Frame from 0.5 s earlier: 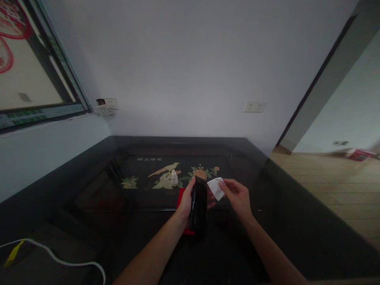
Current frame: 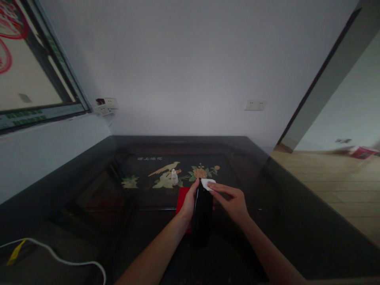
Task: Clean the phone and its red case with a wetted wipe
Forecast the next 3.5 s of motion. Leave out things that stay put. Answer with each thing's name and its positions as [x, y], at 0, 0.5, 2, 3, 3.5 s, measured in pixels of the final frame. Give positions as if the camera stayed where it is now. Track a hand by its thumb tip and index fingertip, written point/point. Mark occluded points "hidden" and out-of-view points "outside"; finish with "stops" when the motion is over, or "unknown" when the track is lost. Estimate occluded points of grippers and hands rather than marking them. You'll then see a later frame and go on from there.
white wipe: [208, 184] [201, 245] [213, 279] [205, 229] [204, 231]
right hand: [213, 192]/[210, 188] [208, 239]/[200, 234] [215, 278]/[205, 272] [210, 242]/[201, 240] [217, 241]/[208, 240]

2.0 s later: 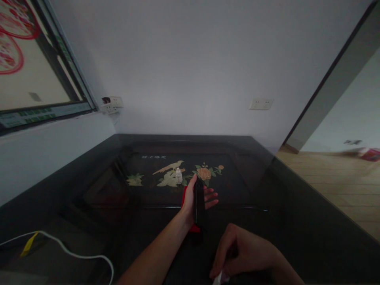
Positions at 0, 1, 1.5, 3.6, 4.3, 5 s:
white wipe: [220, 279] [209, 229] [209, 231] hidden [248, 210] [248, 210]
black smartphone: [199, 207] [202, 205] [205, 206] hidden [209, 205] [220, 197]
right hand: [222, 278]/[212, 271] [216, 242]/[207, 240] [224, 241]/[215, 240] [213, 196]/[207, 194] [208, 198]/[203, 188] [219, 183]/[217, 183]

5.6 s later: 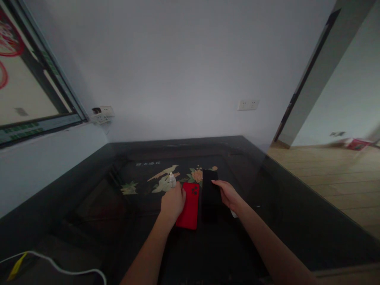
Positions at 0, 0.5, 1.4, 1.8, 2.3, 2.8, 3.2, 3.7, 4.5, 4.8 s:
black smartphone: [211, 196] [209, 190] [203, 198] [202, 198] [202, 198] [201, 196] [205, 202] [206, 203] [209, 192] [208, 192]
red phone case: [188, 206] [203, 203] [200, 201] [199, 201] [199, 201] [198, 198] [203, 204] [203, 204] [208, 192] [207, 192]
left hand: [183, 190]/[181, 192] [195, 185]/[195, 186] [192, 182]/[193, 185] [191, 179]/[194, 184] [189, 179]/[192, 185] [186, 179]/[191, 183] [193, 181]/[197, 185] [195, 182]/[199, 186] [220, 220]/[214, 201] [218, 219]/[211, 198]
right hand: [211, 182]/[210, 182] [208, 183]/[207, 183] [201, 192]/[204, 182] [199, 193]/[204, 181] [199, 193]/[204, 180] [208, 180]/[210, 177] [205, 182]/[202, 179] [206, 183]/[204, 179] [216, 175]/[214, 176] [213, 176]/[207, 178]

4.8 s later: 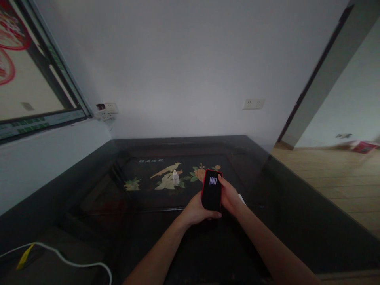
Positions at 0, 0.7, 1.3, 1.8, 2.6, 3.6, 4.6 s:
black smartphone: [212, 191] [212, 191] [214, 194] [211, 202] [209, 204] [208, 207] [208, 207]
red phone case: [212, 191] [212, 191] [214, 194] [211, 202] [209, 205] [208, 207] [208, 208]
left hand: [223, 218]/[215, 197] [221, 219]/[214, 196] [215, 211]/[211, 213] [200, 185]/[200, 191] [200, 189]/[201, 190] [202, 191]/[201, 192] unknown
right hand: [217, 174]/[211, 176] [217, 175]/[212, 174] [216, 177]/[214, 175] [211, 183]/[212, 178] [209, 185]/[207, 181] [213, 185]/[210, 184] [213, 186]/[210, 188]

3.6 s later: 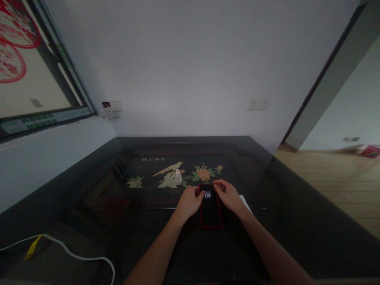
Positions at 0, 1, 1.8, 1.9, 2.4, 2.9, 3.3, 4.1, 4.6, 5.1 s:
right hand: [215, 185]/[212, 184] [215, 186]/[212, 188] [217, 183]/[216, 185] [218, 182]/[217, 185] [216, 183]/[217, 191] [219, 182]/[220, 193] [217, 182]/[217, 193] [216, 182]/[216, 192] [215, 183]/[215, 186] [215, 183]/[214, 187]

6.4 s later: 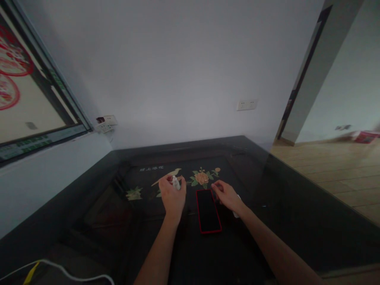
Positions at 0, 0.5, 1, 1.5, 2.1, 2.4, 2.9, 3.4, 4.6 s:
small white-capped bottle: [176, 184] [177, 184] [206, 193] [206, 191] stops
left hand: [182, 179]/[174, 177] [180, 186]/[176, 184] [211, 197]/[206, 193] [209, 195]/[208, 193] stops
right hand: [212, 185]/[213, 190] [210, 185]/[211, 191] [209, 185]/[210, 188] [208, 187]/[209, 189] [209, 186]/[207, 185] [209, 186]/[208, 186] [208, 187]/[208, 184] [208, 188]/[208, 182] [210, 184]/[211, 179]

